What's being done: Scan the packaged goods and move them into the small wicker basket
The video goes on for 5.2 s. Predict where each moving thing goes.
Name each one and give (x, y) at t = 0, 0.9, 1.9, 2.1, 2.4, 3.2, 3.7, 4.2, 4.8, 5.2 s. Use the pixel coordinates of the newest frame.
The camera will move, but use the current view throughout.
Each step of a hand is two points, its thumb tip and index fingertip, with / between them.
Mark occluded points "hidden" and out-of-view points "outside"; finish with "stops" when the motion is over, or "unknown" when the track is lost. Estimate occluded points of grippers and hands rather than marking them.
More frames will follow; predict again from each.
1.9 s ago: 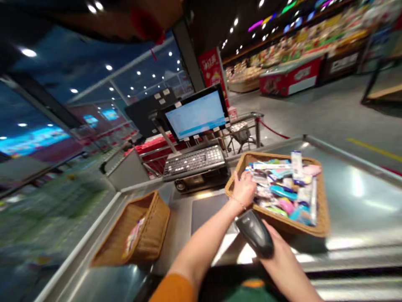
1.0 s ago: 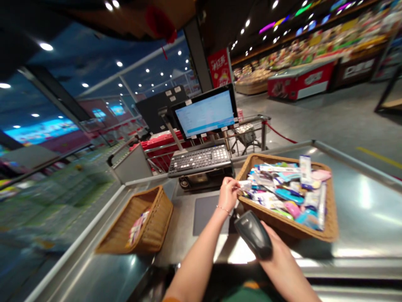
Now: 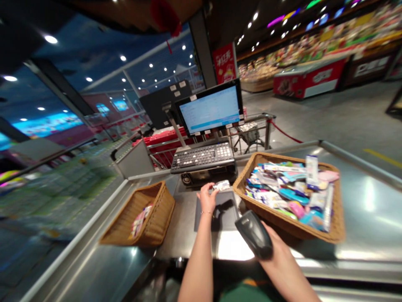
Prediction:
black handheld barcode scanner: (254, 233) (253, 236) (253, 235) (252, 235) (250, 235) (245, 239) (235, 240) (227, 242) (216, 243) (212, 248)
small white packet: (224, 184) (216, 190) (215, 190) (215, 190) (213, 189) (206, 189) (197, 191) (190, 190) (177, 192) (169, 194)
right hand: (256, 241)/(249, 224) (254, 244)/(247, 228) (255, 244)/(250, 226) (253, 244)/(248, 225) (252, 244)/(247, 225) (246, 248)/(241, 227) (237, 248)/(232, 227) (232, 252)/(220, 230) (219, 252)/(214, 231) (212, 257)/(209, 236)

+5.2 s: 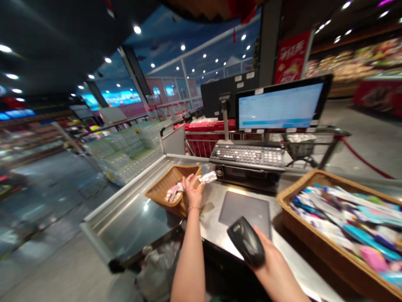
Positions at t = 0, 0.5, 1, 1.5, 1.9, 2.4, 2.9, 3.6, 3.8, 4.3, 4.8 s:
black handheld barcode scanner: (246, 242) (241, 241) (239, 243) (240, 243) (240, 244) (242, 244) (244, 243) (247, 244) (249, 244) (250, 243) (258, 236)
small white packet: (207, 178) (198, 180) (193, 182) (182, 186) (184, 185) hidden hidden hidden hidden hidden hidden
left hand: (201, 183)/(200, 177) (193, 184)/(192, 179) (189, 185)/(185, 182) (184, 188)/(179, 182) (188, 186)/(183, 181) (195, 186)/(190, 180) (200, 186)/(194, 179) (208, 185)/(202, 178) (210, 185)/(205, 179) (216, 186)/(211, 179) (226, 183)/(222, 175)
right hand: (247, 250)/(243, 231) (242, 249)/(240, 231) (239, 250)/(234, 233) (241, 251)/(237, 232) (240, 251)/(236, 231) (243, 251)/(238, 234) (244, 251)/(238, 233) (247, 251)/(241, 233) (249, 251)/(243, 233) (250, 250)/(246, 232) (259, 245)/(253, 225)

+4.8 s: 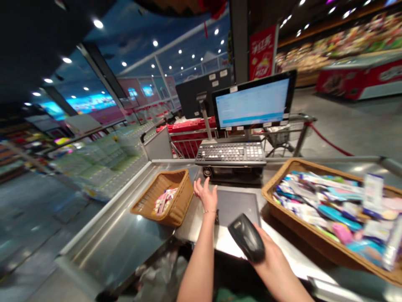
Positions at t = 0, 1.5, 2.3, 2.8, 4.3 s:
black handheld barcode scanner: (247, 237) (258, 233) (282, 233) (301, 241) (313, 246)
left hand: (213, 186)/(208, 178) (242, 181)/(240, 171) (280, 181)/(280, 169) (317, 195)/(320, 183) (317, 206)/(317, 203)
right hand: (248, 246)/(242, 226) (260, 243)/(254, 221) (282, 243)/(283, 224) (302, 257)/(302, 231) (308, 255)/(311, 235)

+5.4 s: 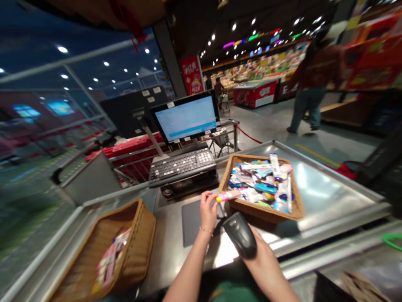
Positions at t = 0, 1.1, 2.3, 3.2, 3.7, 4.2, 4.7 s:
black handheld barcode scanner: (240, 234) (251, 241) (235, 239) (217, 245) (216, 246) (220, 249) (218, 250)
slim pink and yellow packet: (228, 196) (245, 189) (224, 186) (193, 210) (191, 211) (189, 209) (187, 209)
left hand: (216, 202)/(219, 198) (245, 191)/(242, 186) (215, 191)/(217, 188) (186, 215)/(188, 214) (184, 219)/(186, 214) (181, 218)/(183, 214) (179, 216)/(181, 213)
right hand: (241, 244)/(237, 224) (250, 250)/(247, 227) (237, 249)/(230, 232) (215, 257)/(211, 241) stops

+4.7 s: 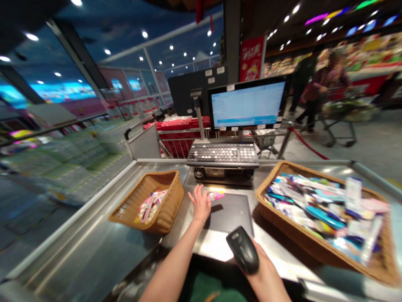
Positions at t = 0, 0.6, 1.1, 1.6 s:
slim pink and yellow packet: (215, 195) (213, 195) (212, 194) (209, 191)

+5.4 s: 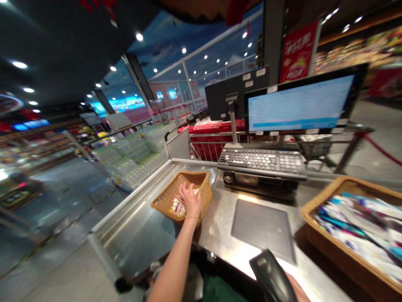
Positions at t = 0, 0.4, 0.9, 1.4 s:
left hand: (197, 193)/(194, 185) (200, 194)/(197, 186) (207, 195)/(204, 187) (218, 198)/(216, 189)

